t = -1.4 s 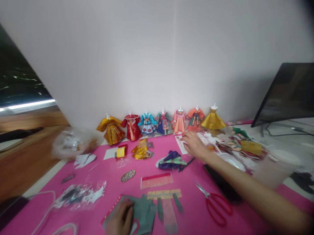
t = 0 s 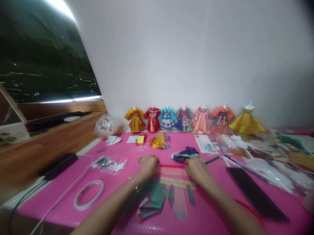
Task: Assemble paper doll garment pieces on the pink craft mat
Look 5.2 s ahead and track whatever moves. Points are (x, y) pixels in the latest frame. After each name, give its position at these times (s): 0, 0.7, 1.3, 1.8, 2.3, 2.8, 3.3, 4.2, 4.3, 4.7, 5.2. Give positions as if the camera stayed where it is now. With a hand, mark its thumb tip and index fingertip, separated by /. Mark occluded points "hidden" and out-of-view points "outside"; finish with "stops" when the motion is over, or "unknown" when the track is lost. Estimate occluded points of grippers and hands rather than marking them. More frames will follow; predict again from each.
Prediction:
green doll jacket with pink trim: (150, 198) (150, 198) (150, 198) (150, 198) (150, 198) (150, 198) (151, 187) (171, 175) (171, 175) (171, 173) (172, 170)
pink strip with red edge: (172, 170) (172, 166) (173, 163) (174, 166) stops
left hand: (160, 164)/(158, 164) (161, 162)/(160, 163) (161, 159)/(158, 156) (161, 162)/(161, 159) (161, 166)/(163, 168) (159, 181)/(159, 179) (158, 175)/(154, 171) (164, 172)/(160, 169) (164, 171)/(159, 169) (162, 166)/(161, 169) (163, 168)/(166, 155)
right hand: (188, 164)/(188, 166) (186, 164)/(185, 165) (188, 162)/(190, 160) (191, 165)/(189, 164) (192, 174)/(191, 177) (194, 184)/(193, 184) unknown

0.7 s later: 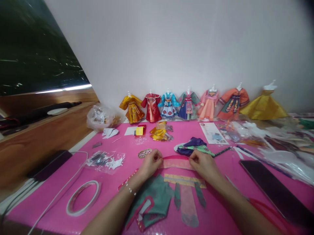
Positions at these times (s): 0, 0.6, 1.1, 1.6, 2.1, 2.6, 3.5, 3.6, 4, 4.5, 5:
green doll jacket with pink trim: (151, 199) (151, 199) (151, 199) (151, 199) (151, 199) (153, 193) (176, 177) (177, 177) (177, 175) (178, 172) (177, 167)
yellow belt with pink and green hanging panels: (186, 189) (186, 189) (186, 189) (186, 189) (184, 187) (189, 203) stops
left hand: (163, 158)/(162, 158) (164, 156)/(159, 152) (163, 159)/(163, 155) (163, 163)/(166, 165) (162, 180)/(162, 179) (160, 178)/(156, 173) (168, 175)/(163, 169) (168, 173)/(161, 169) (166, 168)/(164, 169) (166, 169)/(169, 151) (167, 169)/(168, 168)
right hand: (192, 160)/(191, 161) (195, 157)/(197, 154) (198, 161)/(195, 158) (200, 170)/(199, 174) (202, 182)/(200, 182) unknown

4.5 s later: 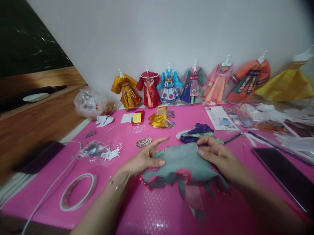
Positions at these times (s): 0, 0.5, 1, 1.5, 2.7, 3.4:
green doll jacket with pink trim: (183, 166) (181, 159) (183, 157) (186, 166) (147, 168) (173, 194)
yellow belt with pink and green hanging panels: (194, 196) (194, 196) (194, 196) (194, 196) (194, 196) (194, 181)
left hand: (168, 164)/(171, 141) (168, 162)/(170, 161) (168, 154)/(165, 158) (171, 151)/(165, 158) (153, 154)/(153, 151) (174, 184)/(186, 187)
right hand: (196, 149)/(196, 147) (194, 172)/(193, 168) (202, 149)/(198, 154) (202, 146)/(197, 143) (205, 152)/(201, 152) (210, 184)/(203, 175)

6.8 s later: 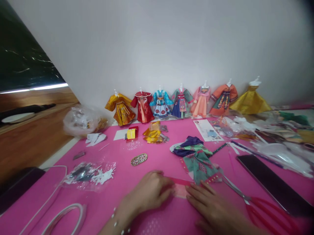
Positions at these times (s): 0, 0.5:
pink strip with red edge: (177, 188) (180, 194)
right hand: (197, 215)/(186, 198) (197, 202)/(190, 189)

